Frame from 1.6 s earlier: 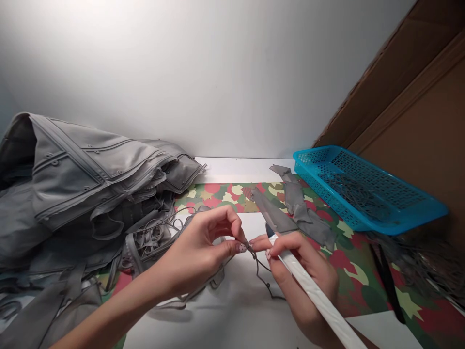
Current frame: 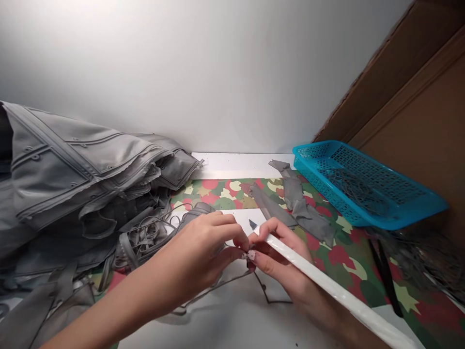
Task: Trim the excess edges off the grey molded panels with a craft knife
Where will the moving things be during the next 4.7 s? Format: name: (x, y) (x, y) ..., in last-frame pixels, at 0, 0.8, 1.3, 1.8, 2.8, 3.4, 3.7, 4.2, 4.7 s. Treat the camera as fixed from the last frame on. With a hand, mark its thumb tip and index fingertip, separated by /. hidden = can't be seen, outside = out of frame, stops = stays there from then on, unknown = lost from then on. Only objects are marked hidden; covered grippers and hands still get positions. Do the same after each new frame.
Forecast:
craft knife with white wrapped handle: (324, 281) (325, 286) (321, 292) (323, 290) (345, 280) (352, 280) (350, 279) (349, 279) (341, 298)
thin grey rubber gasket frame: (263, 282) (263, 283) (265, 283) (266, 280) (274, 277) (278, 276) (277, 275) (277, 275) (274, 278)
grey molded panel sheet with stringy edges: (171, 247) (172, 248) (173, 248) (173, 248) (174, 247) (177, 250) (177, 250) (178, 249) (184, 251)
left hand: (240, 245)/(246, 256) (227, 250)/(242, 262) (226, 250)/(240, 262) (220, 254)/(234, 264) (251, 244)/(240, 270) (256, 245)/(259, 254) (255, 245)/(259, 244) (253, 245)/(255, 232) (250, 249)/(261, 229)
right hand: (252, 251)/(263, 246) (252, 254)/(259, 253) (254, 257)/(261, 254) (258, 250)/(275, 251) (284, 233)/(280, 235) (285, 252)/(289, 257) (278, 252)/(282, 262) (272, 252)/(278, 261) (262, 250)/(270, 262)

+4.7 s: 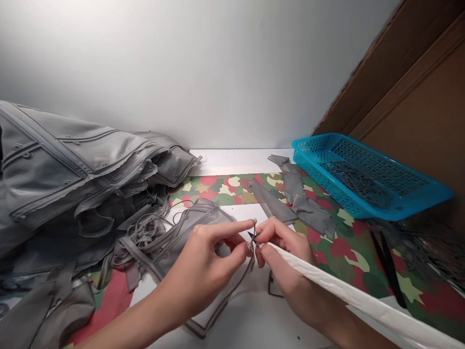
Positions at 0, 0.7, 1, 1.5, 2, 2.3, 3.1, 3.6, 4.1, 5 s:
craft knife with white wrapped handle: (341, 290) (310, 294) (342, 282) (344, 277) (346, 280) (333, 296) (370, 242) outside (350, 244) (364, 265)
thin grey rubber gasket frame: (273, 271) (273, 271) (273, 270) (266, 271) (266, 272) (266, 273) (255, 236) (263, 294) (269, 281) (258, 272)
grey molded panel sheet with stringy edges: (180, 247) (183, 246) (185, 251) (178, 241) (176, 235) stops
left hand: (248, 243)/(259, 223) (252, 258)/(257, 219) (234, 227)/(242, 204) (157, 167)/(158, 153) (250, 240)/(254, 250) (255, 248)/(259, 256) (235, 201)/(232, 211) (231, 348)/(244, 346) (253, 344)/(247, 347) (215, 281)/(219, 274)
right hand: (261, 244)/(268, 255) (263, 238)/(267, 240) (268, 226)/(274, 231) (281, 233)/(287, 235) (284, 238)/(287, 239) (289, 257)/(295, 256) (301, 214)/(305, 213) (329, 280)/(319, 291) (290, 208)/(287, 222) (314, 226)/(305, 237)

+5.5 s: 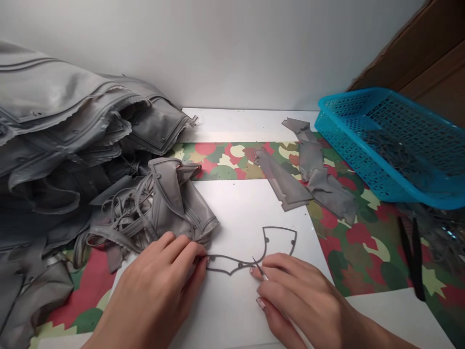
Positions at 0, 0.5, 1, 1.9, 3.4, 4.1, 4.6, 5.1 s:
craft knife with white wrapped handle: (292, 323) (295, 322) (289, 317) (376, 282) (411, 270) (403, 270) (403, 278) (337, 297)
thin grey rubber gasket frame: (251, 260) (252, 263) (248, 267) (255, 265) (284, 315) (262, 263) (263, 266) (259, 272)
left hand: (203, 259)/(201, 266) (204, 265)/(194, 278) (195, 271)/(199, 282) (226, 299)/(230, 305) (216, 275)/(207, 302) (226, 300)/(219, 312) (211, 272)/(217, 251) (210, 267)/(213, 260)
right hand: (269, 294)/(263, 307) (273, 295)/(264, 307) (269, 296)/(262, 310) (309, 231)/(305, 229) (324, 252)/(337, 249) (310, 218)/(321, 220) (306, 221)/(310, 223) (282, 253)/(277, 260)

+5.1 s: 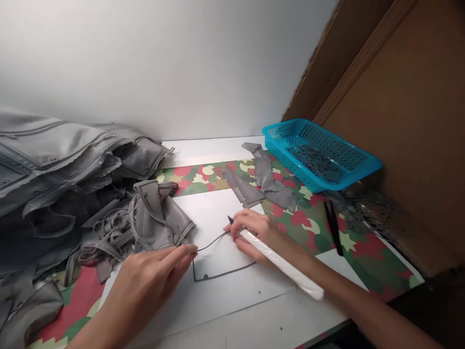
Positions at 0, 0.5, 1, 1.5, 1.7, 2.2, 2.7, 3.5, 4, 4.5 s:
craft knife with white wrapped handle: (275, 259) (333, 220) (363, 160) (184, 251) (196, 213) (167, 172) hidden (247, 217) (253, 249) (291, 227)
thin grey rubber gasket frame: (225, 256) (244, 227) (330, 158) hidden hidden hidden hidden hidden hidden hidden
grey molded panel sheet with stringy edges: (145, 225) (145, 225) (142, 227) (138, 228) (121, 228) (124, 220) (154, 100) (219, 249) (219, 257) (220, 255)
left hand: (188, 258)/(192, 256) (217, 202)/(212, 200) unknown
right hand: (241, 240)/(236, 243) (269, 213)/(274, 214) (342, 147)/(342, 157) (169, 229)/(171, 228) (173, 200)/(174, 198) (76, 172)/(80, 182) unknown

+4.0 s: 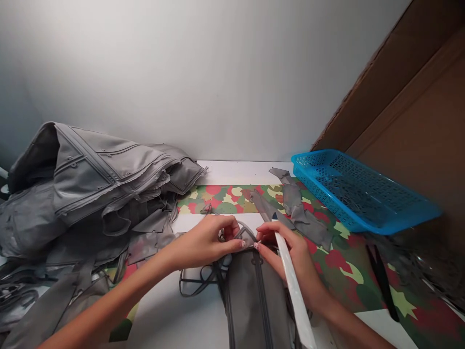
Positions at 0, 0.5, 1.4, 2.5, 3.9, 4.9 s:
craft knife with white wrapped handle: (292, 281) (342, 267) (331, 268) (308, 287) (325, 287) (327, 280)
grey molded panel sheet with stringy edges: (247, 281) (250, 280) (251, 284) (257, 285) stops
left hand: (247, 241)/(238, 245) (253, 241)/(247, 242) (253, 238)/(253, 236) (256, 245)/(260, 238) (258, 245)/(260, 249) (253, 236)/(251, 241)
right hand: (258, 244)/(256, 235) (296, 227)/(271, 226) (270, 242)/(273, 251) (268, 245)/(264, 254) (270, 241)/(270, 252) (271, 242)/(273, 254)

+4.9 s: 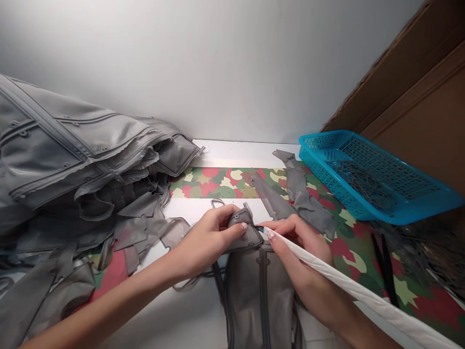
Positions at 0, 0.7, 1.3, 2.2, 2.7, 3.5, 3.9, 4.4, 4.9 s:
craft knife with white wrapped handle: (340, 280) (328, 290) (350, 266) (338, 236) (331, 233) (314, 231) (331, 233) (333, 237) (330, 234)
grey molded panel sheet with stringy edges: (253, 276) (258, 274) (260, 276) (263, 274) (262, 275) (264, 279) (263, 278) (264, 276) (264, 274)
left hand: (253, 225)/(250, 231) (253, 232)/(255, 245) (251, 234)/(254, 244) (245, 235)/(254, 241) (255, 227)/(252, 243) (251, 238)/(253, 250) (259, 241)/(258, 249) (259, 229)/(262, 233) (249, 223)/(250, 231)
right hand: (273, 233)/(275, 246) (272, 232)/(272, 247) (273, 223)/(274, 234) (273, 225)/(279, 241) (278, 226)/(283, 241) (279, 228)/(282, 237) (282, 225)/(285, 237) stops

